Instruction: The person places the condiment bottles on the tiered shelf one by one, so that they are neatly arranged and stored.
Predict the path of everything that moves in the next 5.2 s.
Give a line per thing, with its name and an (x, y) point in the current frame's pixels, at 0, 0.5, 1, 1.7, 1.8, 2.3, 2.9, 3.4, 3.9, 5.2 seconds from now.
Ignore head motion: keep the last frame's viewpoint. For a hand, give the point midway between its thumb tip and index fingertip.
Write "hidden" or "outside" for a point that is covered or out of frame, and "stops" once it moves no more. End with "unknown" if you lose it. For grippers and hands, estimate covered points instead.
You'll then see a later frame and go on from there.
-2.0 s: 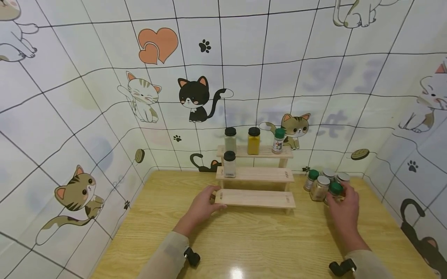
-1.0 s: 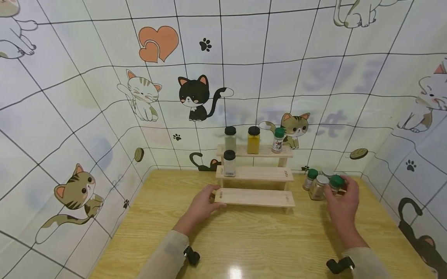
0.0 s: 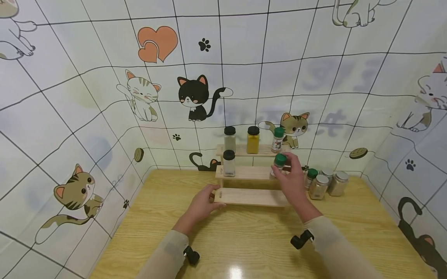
green-capped spice bottle with white label: (279, 165) (259, 163) (254, 164) stops
right hand: (280, 159) (260, 157) (254, 158) (265, 164) (269, 166) (297, 173) (325, 178) (325, 183) (323, 184) (319, 176)

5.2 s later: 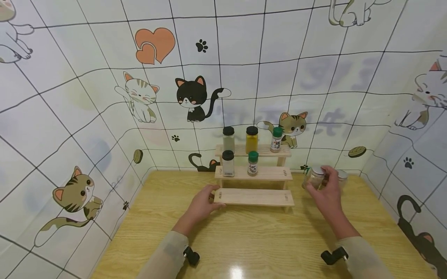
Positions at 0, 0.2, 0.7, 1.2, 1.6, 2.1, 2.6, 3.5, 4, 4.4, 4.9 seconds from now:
silver-lidded jar of beige spice: (314, 179) (311, 174) (296, 167) (283, 163) (277, 164) stops
right hand: (318, 176) (314, 171) (299, 164) (286, 158) (280, 159) (279, 159) (283, 160) (344, 169) (345, 175) (343, 176) (343, 179)

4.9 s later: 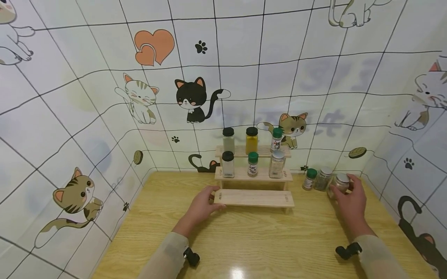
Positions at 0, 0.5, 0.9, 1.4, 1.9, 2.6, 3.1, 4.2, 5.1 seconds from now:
silver-lidded jar of pale powder: (339, 184) (334, 185) (322, 183) (304, 185) (282, 184) (254, 184) (239, 187) (227, 189) (227, 190)
right hand: (343, 180) (336, 181) (324, 180) (305, 182) (284, 181) (255, 180) (240, 182) (228, 184) (258, 190)

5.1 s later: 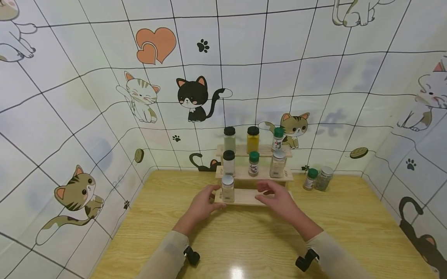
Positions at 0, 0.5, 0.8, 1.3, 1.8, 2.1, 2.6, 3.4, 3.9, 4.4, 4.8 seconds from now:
silver-lidded jar of green herbs: (323, 178) (323, 178) (323, 178) (323, 178) (323, 178) (324, 179) (325, 179) (322, 188) (306, 185) (286, 186) (271, 186)
right hand: (259, 190) (293, 189) (310, 186) (326, 181) (332, 179) (331, 176) (326, 176) (323, 184) (306, 182) (286, 181) (271, 182)

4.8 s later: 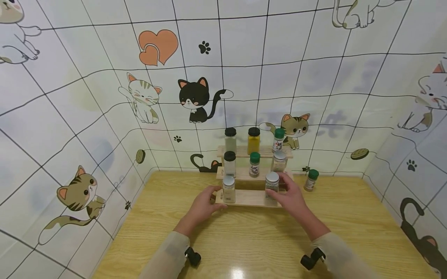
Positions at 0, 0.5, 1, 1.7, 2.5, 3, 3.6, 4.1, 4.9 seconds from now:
silver-lidded jar of green herbs: (272, 186) (259, 186) (254, 189) stops
right hand: (272, 182) (259, 184) (254, 186) (256, 188) (295, 186) (320, 180) (319, 176) (315, 176) (313, 181)

